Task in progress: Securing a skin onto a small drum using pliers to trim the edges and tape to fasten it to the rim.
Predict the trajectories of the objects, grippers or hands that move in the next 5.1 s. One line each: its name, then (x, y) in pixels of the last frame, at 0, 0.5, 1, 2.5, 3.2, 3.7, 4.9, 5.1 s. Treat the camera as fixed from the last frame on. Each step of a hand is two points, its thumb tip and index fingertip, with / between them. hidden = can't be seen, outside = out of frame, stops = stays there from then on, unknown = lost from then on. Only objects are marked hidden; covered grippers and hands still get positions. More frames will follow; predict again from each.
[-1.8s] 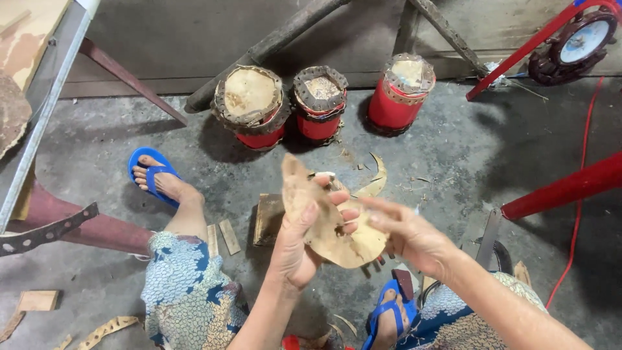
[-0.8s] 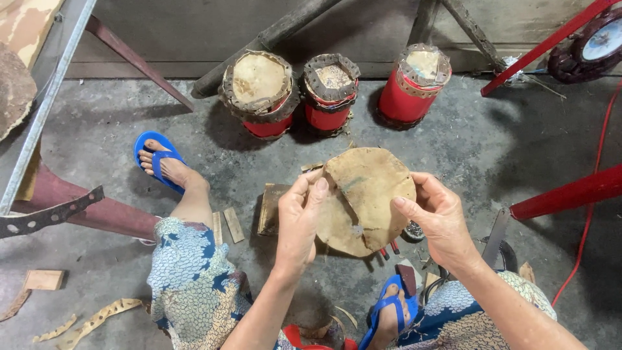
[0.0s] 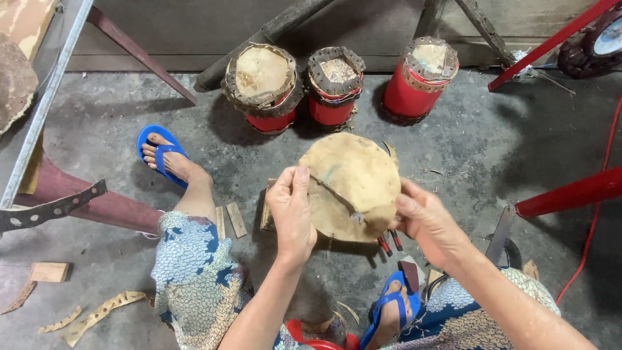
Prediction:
round tan drum skin: (350, 187) (370, 187) (372, 190) (358, 180) (371, 184) (372, 184) (363, 200) (367, 206)
left hand: (302, 164)/(313, 170) (326, 176)/(328, 182) (333, 182)/(328, 191) (324, 179)/(321, 175) (337, 187)/(335, 184) (337, 188)/(339, 184) (324, 195)/(311, 175) (330, 196)/(331, 187)
right hand: (395, 196)/(385, 175) (370, 210)/(377, 190) (376, 211)/(380, 194) (395, 203)/(390, 195) (387, 199)/(389, 193) (380, 200)/(391, 191) (383, 201)/(374, 197) (375, 219)/(379, 204)

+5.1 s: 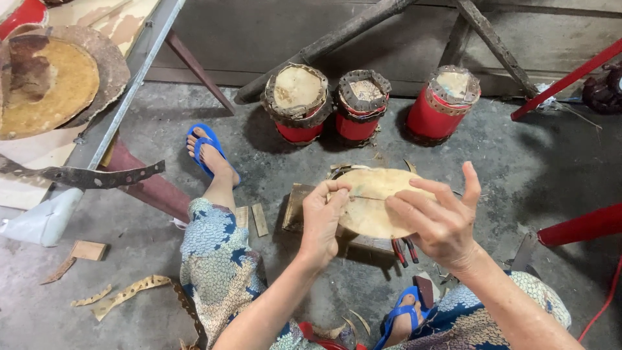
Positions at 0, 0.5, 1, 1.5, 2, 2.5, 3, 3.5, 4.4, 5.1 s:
round tan drum skin: (379, 201) (388, 207) (384, 209) (385, 210) (384, 211) (383, 212) (380, 213) (381, 214) stops
left hand: (346, 191)/(347, 184) (351, 191)/(351, 191) (360, 188)/(356, 190) (363, 189)/(358, 190) (361, 197)/(356, 202) (355, 188)/(351, 195) (348, 186)/(342, 199) (347, 190)/(343, 199) (338, 185)/(339, 195) (352, 189)/(344, 183)
right hand: (386, 211)/(391, 198) (400, 209)/(404, 198) (397, 213)/(401, 203) (397, 214)/(400, 204) (389, 214)/(403, 214) (390, 213)/(400, 214) (398, 195)/(410, 216) (392, 213)/(405, 218) (393, 216)/(401, 214) (393, 216)/(402, 214)

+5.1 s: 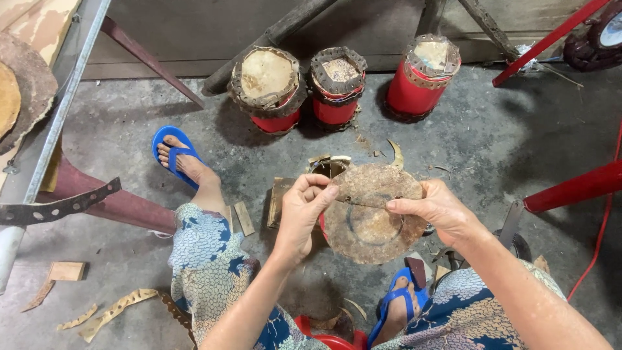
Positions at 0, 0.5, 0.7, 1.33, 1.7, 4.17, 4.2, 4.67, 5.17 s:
round tan drum skin: (374, 212) (376, 214) (374, 211) (239, 159) (239, 153) (238, 164) (244, 169) (358, 207) (356, 226)
left hand: (339, 187)/(329, 180) (350, 203)/(342, 206) (343, 202)/(338, 201) (208, 175)/(208, 167) (209, 170)/(206, 160) (215, 190)/(213, 176) (215, 190)/(213, 176) (332, 201)/(329, 201) (340, 216)/(337, 214)
right hand: (384, 210)/(393, 206) (387, 214)/(393, 207) (388, 212)/(391, 200) (607, 182)/(587, 167) outside/(621, 246) (500, 284)/(500, 275) (513, 275)/(513, 268) (432, 187)/(438, 161) (354, 221)/(342, 202)

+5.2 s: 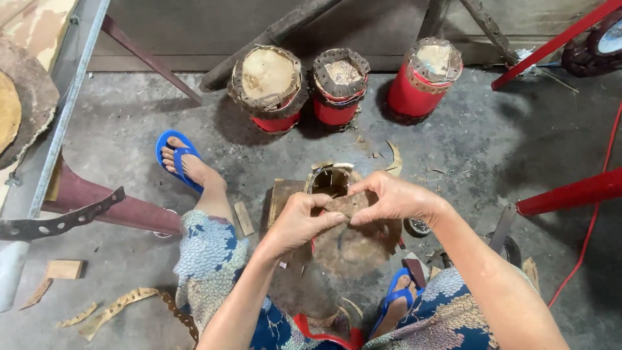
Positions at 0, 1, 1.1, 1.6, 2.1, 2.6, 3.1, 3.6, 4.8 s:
round tan drum skin: (356, 231) (343, 223) (343, 223) (346, 223) (338, 229) (340, 230) (333, 194) (285, 205) hidden
left hand: (341, 222)/(338, 220) (330, 198)/(332, 194) (331, 197)/(332, 193) (332, 198)/(330, 196) (329, 200)/(328, 199) (323, 210)/(321, 211) (285, 202)/(283, 213) (261, 212)/(260, 217) (173, 285)/(170, 284)
right hand: (355, 226)/(343, 207) (347, 213)/(340, 194) (348, 213)/(340, 195) (342, 213)/(337, 197) (345, 222)/(342, 208) (352, 217)/(339, 196) (360, 198)/(349, 168) (379, 188)/(360, 162) unknown

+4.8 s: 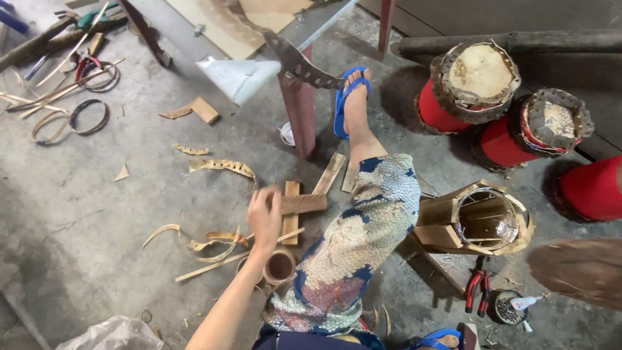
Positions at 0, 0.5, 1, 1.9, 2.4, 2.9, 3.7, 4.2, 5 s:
round tan drum skin: hidden hidden hidden (618, 341) (549, 310) (573, 310) (478, 257) (436, 249) (461, 248)
roll of clear tape: (280, 265) (278, 263) (277, 261) (597, 326) (498, 244) (498, 239) (433, 142) (414, 143) (559, 181)
open wooden drum shell: (473, 220) (473, 220) (473, 220) (473, 220) (489, 236) (486, 226) (424, 110) (410, 113) (486, 132)
left hand: (289, 200)/(286, 197) (281, 277)/(289, 257) (278, 261)/(276, 254) (449, 255)/(452, 243) (494, 237)/(464, 204) (455, 218)/(453, 210) (396, 119)/(386, 116) (386, 121)/(376, 119) (445, 131)/(447, 133)

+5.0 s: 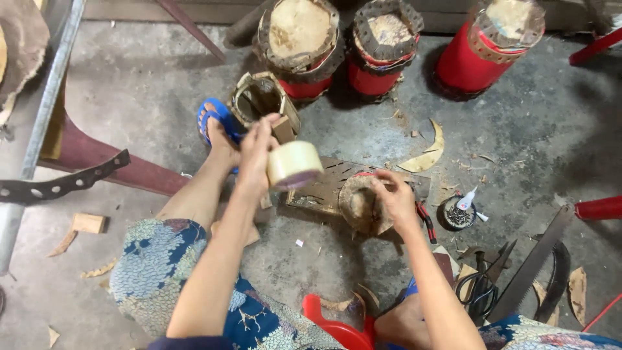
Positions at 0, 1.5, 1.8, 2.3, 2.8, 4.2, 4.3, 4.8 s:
round tan drum skin: (363, 202) (381, 215) stops
roll of clear tape: (294, 165) (377, 203) (368, 208) (376, 210) (363, 213) (425, 273) (430, 270) (442, 268)
left hand: (265, 120)/(277, 117) (385, 226)/(376, 218) (384, 228)/(372, 226) (390, 239)/(382, 234) (381, 242)/(375, 235) (405, 282)/(403, 278) (405, 280)/(404, 276) (404, 273)/(413, 249)
right hand: (374, 183)/(379, 170) (389, 221)/(395, 207) (386, 220)/(393, 212) (402, 230)/(404, 223) (401, 232)/(402, 228) (418, 257)/(426, 231) (422, 259)/(433, 230) (434, 253)/(449, 231)

